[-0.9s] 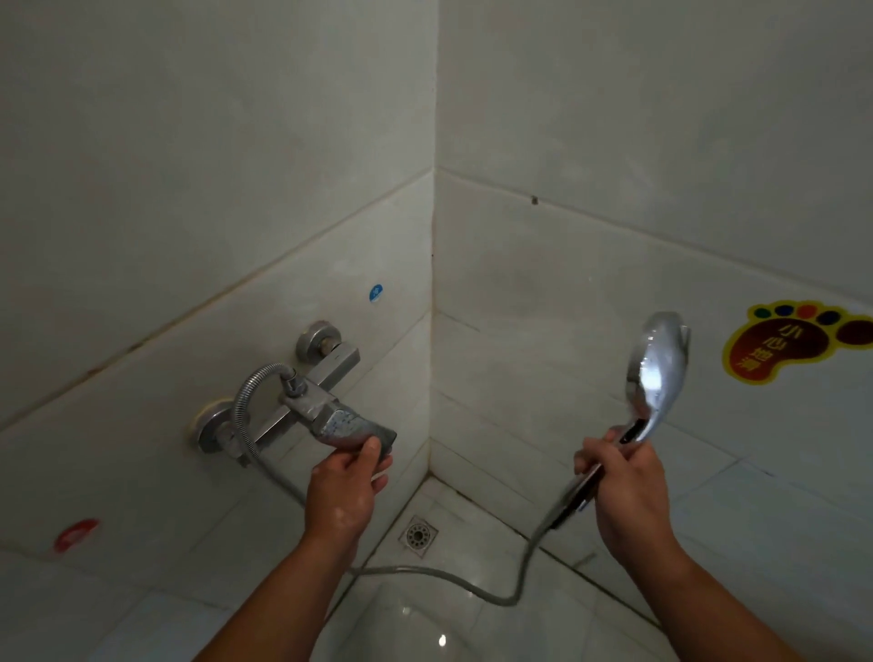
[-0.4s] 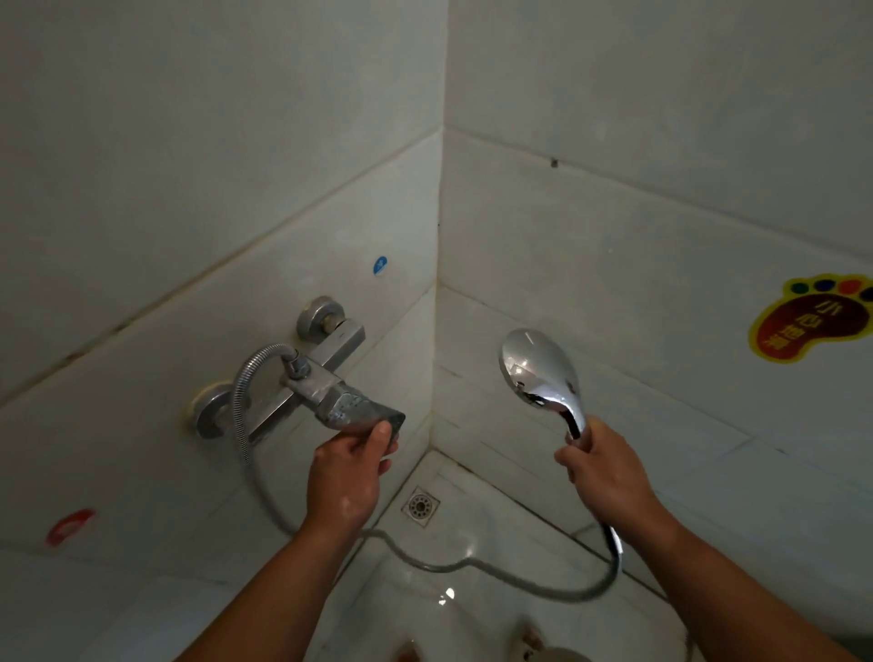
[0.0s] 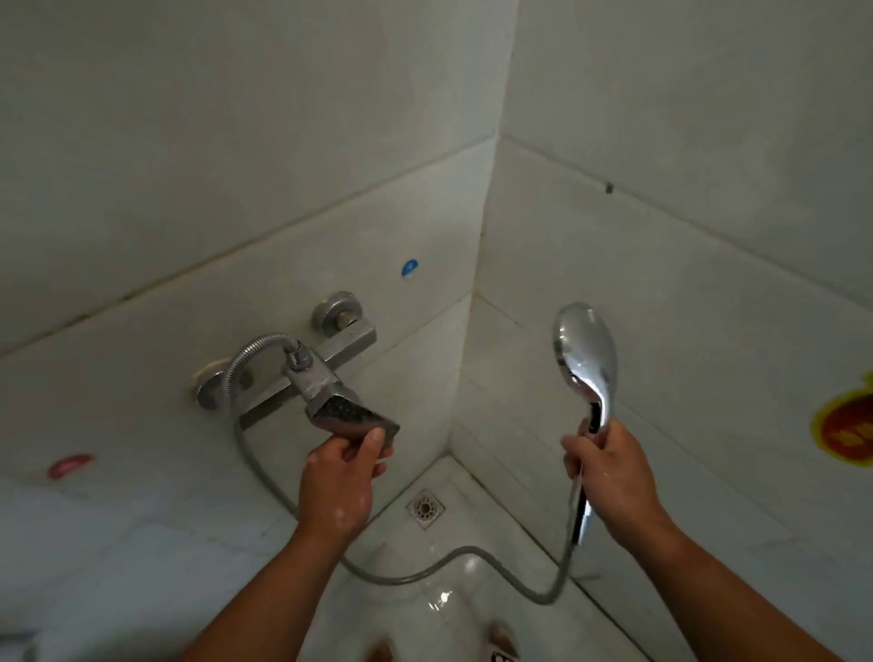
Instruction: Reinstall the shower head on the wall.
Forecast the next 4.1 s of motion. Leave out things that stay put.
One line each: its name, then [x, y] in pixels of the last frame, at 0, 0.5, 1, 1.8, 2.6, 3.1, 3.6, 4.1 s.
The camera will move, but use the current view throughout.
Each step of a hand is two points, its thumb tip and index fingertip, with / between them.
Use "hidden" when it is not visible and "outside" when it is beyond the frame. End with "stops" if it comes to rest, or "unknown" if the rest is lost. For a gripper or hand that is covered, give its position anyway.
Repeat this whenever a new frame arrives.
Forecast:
chrome handheld shower head with hose: [597, 400] [580, 405] [579, 398] [424, 158] hidden hidden hidden hidden
left hand: [372, 431]/[382, 435] [378, 435]/[376, 437] [370, 417]/[367, 434] [456, 350]/[450, 334] unknown
right hand: [566, 445]/[578, 451] [566, 448]/[574, 445] [571, 443]/[585, 436] [383, 231]/[377, 231] unknown

